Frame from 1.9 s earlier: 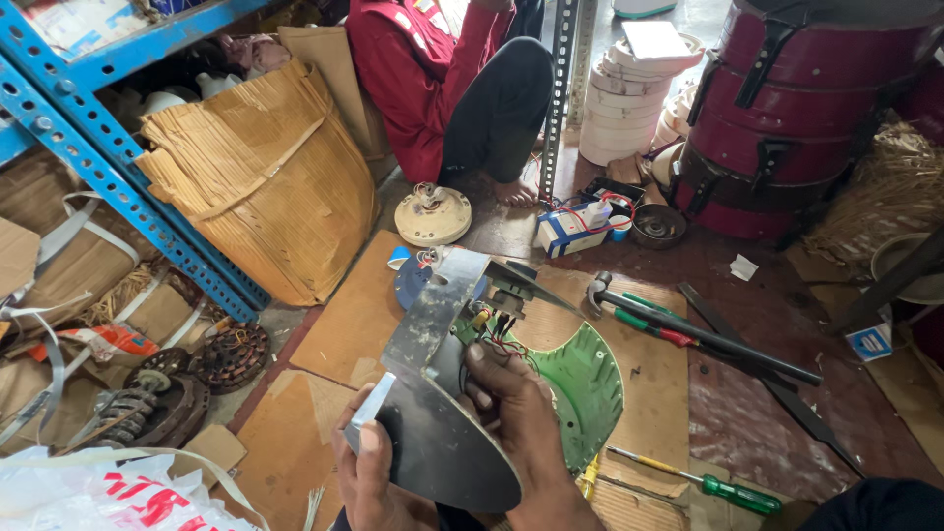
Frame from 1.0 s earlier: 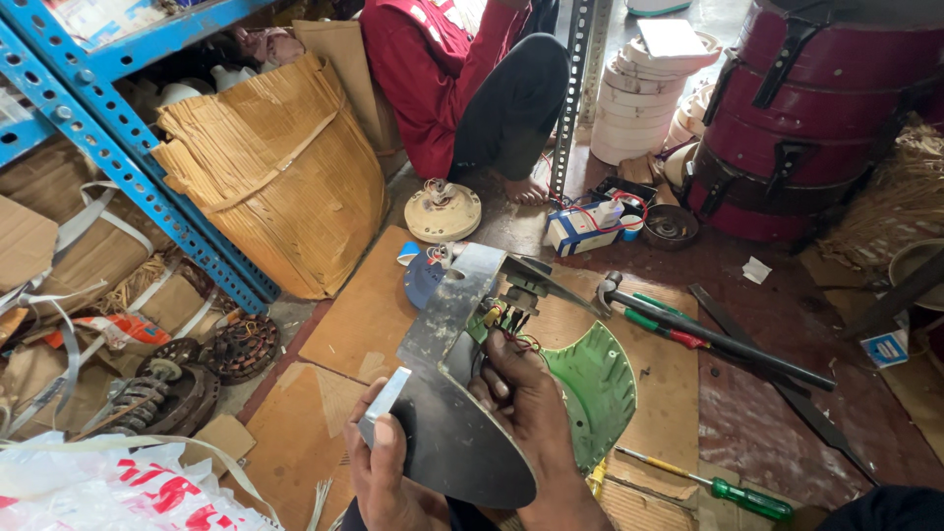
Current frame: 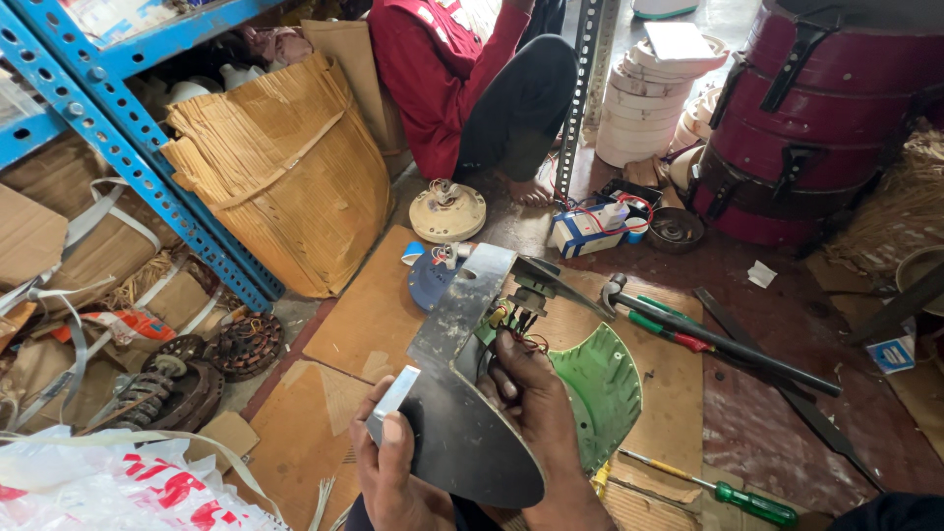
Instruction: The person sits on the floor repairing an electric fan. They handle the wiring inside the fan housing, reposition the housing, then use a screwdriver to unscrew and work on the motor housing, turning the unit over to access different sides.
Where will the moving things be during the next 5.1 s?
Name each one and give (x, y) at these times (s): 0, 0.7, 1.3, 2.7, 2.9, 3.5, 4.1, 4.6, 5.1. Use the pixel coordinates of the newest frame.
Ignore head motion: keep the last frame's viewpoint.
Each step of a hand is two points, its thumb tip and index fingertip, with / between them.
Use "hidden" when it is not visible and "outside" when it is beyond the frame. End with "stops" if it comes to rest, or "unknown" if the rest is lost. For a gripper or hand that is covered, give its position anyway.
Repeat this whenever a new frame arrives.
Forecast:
dark grey plastic housing cover: (460, 375) (467, 373) (485, 374) (420, 366) (416, 366) (417, 366) (419, 365) stops
left hand: (391, 419)/(385, 384) (397, 420)/(389, 385) (415, 419)/(398, 381) (345, 421)/(379, 365) (340, 419)/(381, 369) (340, 421)/(378, 369) (346, 421)/(381, 367) stops
right hand: (507, 332)/(511, 356) (514, 328)/(519, 372) (529, 323)/(532, 378) (558, 438)/(548, 417) (532, 448)/(531, 433) (510, 471)/(484, 441) (543, 447)/(528, 424) (526, 425)/(510, 415) (557, 402)/(544, 382)

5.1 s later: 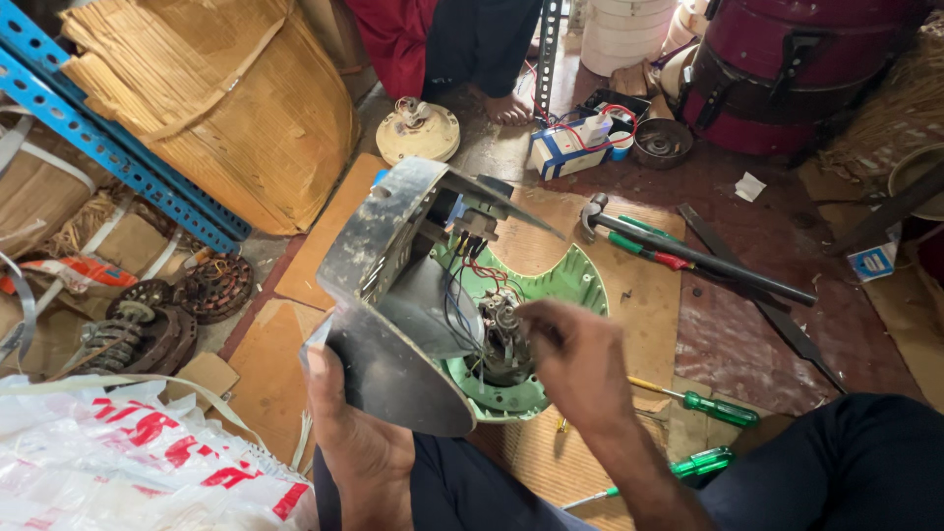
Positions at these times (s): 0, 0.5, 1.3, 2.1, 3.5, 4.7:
dark grey plastic housing cover: (391, 299) (411, 292) (412, 295) (403, 297) (393, 296) (389, 294)
thin black wire: hidden (492, 255) (510, 265) (541, 262) (566, 292) (558, 314)
right hand: (530, 327)/(517, 308) (525, 257)/(496, 257) (515, 252)/(522, 253) (551, 264)/(559, 262) (587, 236)/(581, 220) (568, 312)/(566, 289)

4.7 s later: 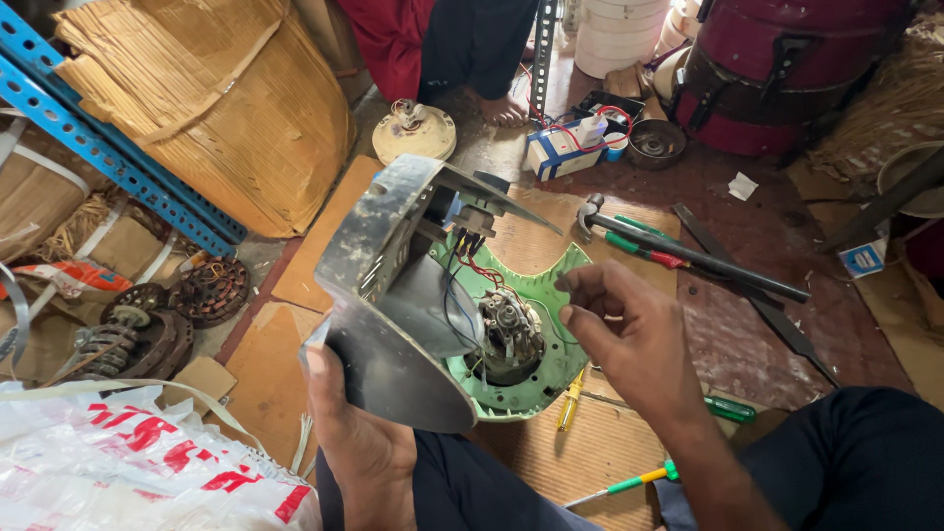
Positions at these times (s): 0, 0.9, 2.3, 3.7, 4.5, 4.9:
dark grey plastic housing cover: (389, 295) (391, 297) (434, 301) (461, 300) (388, 307) (377, 306)
thin black wire: (558, 313) (544, 307) (544, 295) (574, 305) (563, 306) (498, 272)
left hand: (312, 357)/(347, 302) (310, 357)/(333, 310) (356, 346)/(360, 315) (383, 341)/(375, 310) (310, 361)/(349, 310) (301, 361)/(345, 309)
right hand: (567, 311)/(565, 288) (554, 294)/(546, 280) (546, 273)/(548, 261) (589, 274)/(587, 258) (584, 291)/(584, 272) (507, 269)/(498, 257)

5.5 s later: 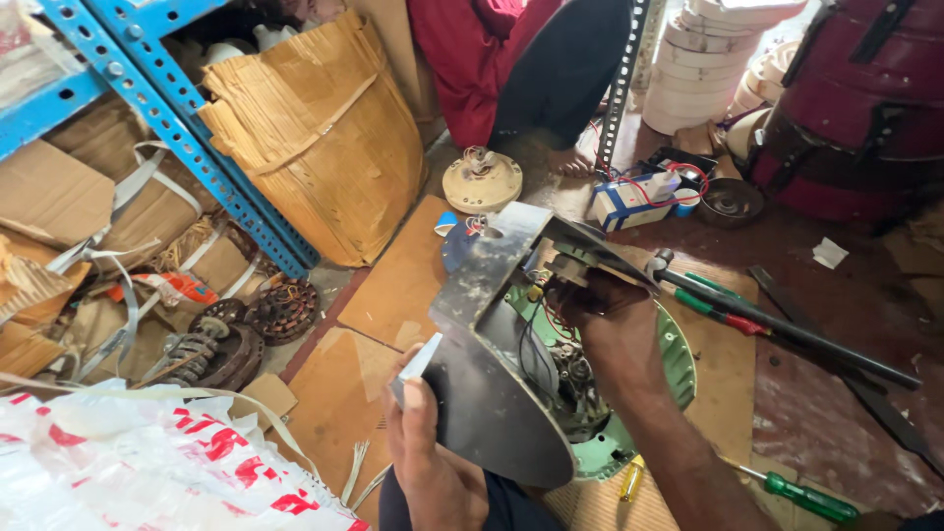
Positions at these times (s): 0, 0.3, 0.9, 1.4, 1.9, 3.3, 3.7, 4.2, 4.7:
dark grey plastic housing cover: (491, 347) (501, 346) (508, 346) (511, 346) (515, 344) (522, 346) stops
thin black wire: (558, 307) (563, 306) (568, 306) (569, 307) (569, 305) (577, 304) stops
left hand: (409, 385)/(419, 347) (419, 382)/(423, 349) (426, 380)/(431, 350) (427, 379)/(433, 349) (435, 379)/(433, 349) stops

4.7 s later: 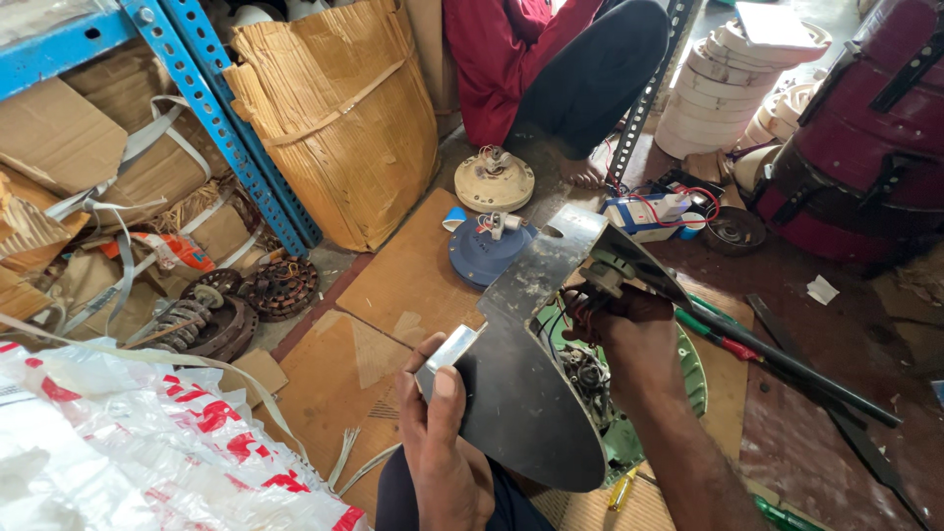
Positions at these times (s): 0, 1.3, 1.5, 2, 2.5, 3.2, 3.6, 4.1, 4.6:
dark grey plastic housing cover: (529, 348) (537, 346) (544, 343) (551, 344) (550, 343) (550, 344) (550, 344) (555, 344) (544, 346)
thin black wire: (583, 313) (592, 315) (594, 315) (603, 318) (600, 318) (598, 318) (597, 317) (602, 318) (593, 313)
left hand: (444, 370)/(438, 340) (455, 371)/(447, 337) (459, 370)/(448, 338) (465, 368)/(450, 336) (465, 369)/(451, 339) (461, 370)/(450, 339) (465, 370)/(451, 339) (472, 370)/(456, 341) (466, 376)/(451, 338)
right hand: (582, 307)/(577, 290) (600, 310)/(595, 293) (600, 309)/(596, 290) (605, 313)/(601, 287) (602, 313)/(599, 279) (597, 306)/(597, 275) (598, 308)/(598, 276) (610, 314)/(604, 279) (598, 313)/(585, 286)

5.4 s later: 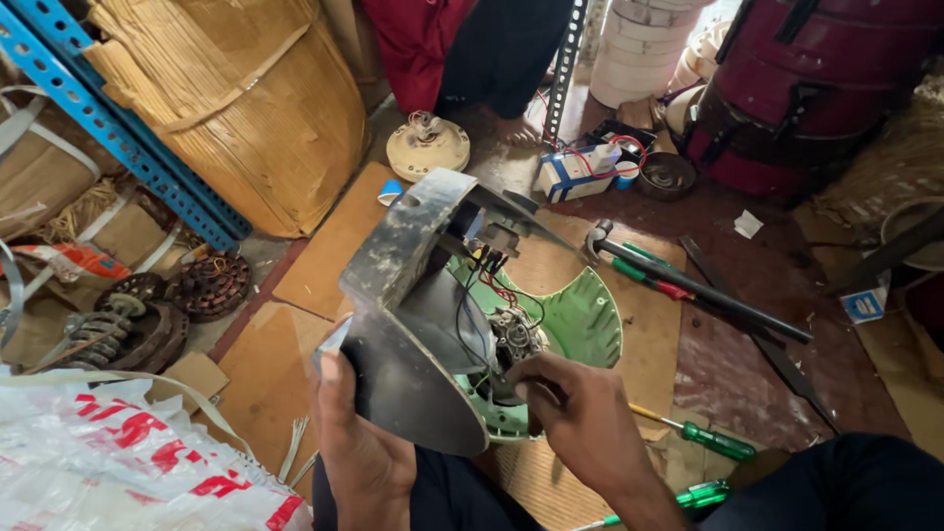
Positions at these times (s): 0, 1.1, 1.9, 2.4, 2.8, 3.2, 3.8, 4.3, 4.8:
dark grey plastic housing cover: (410, 313) (415, 316) (419, 314) (426, 313) (433, 314) (434, 315) (431, 314) (425, 315) (419, 315)
left hand: (327, 359)/(358, 319) (329, 357)/(361, 321) (333, 358)/(362, 320) (344, 356)/(364, 323) (352, 355)/(366, 320) (352, 353)/(365, 317) (348, 356)/(365, 322) (341, 358)/(363, 322) (334, 360)/(365, 317)
right hand: (526, 393)/(515, 372) (515, 354)/(508, 341) (586, 298)/(562, 279) (503, 276)/(510, 278) (513, 271)/(515, 268) (535, 246)/(536, 243) (537, 263)/(533, 257) (553, 234)/(543, 233) (550, 264)/(539, 253)

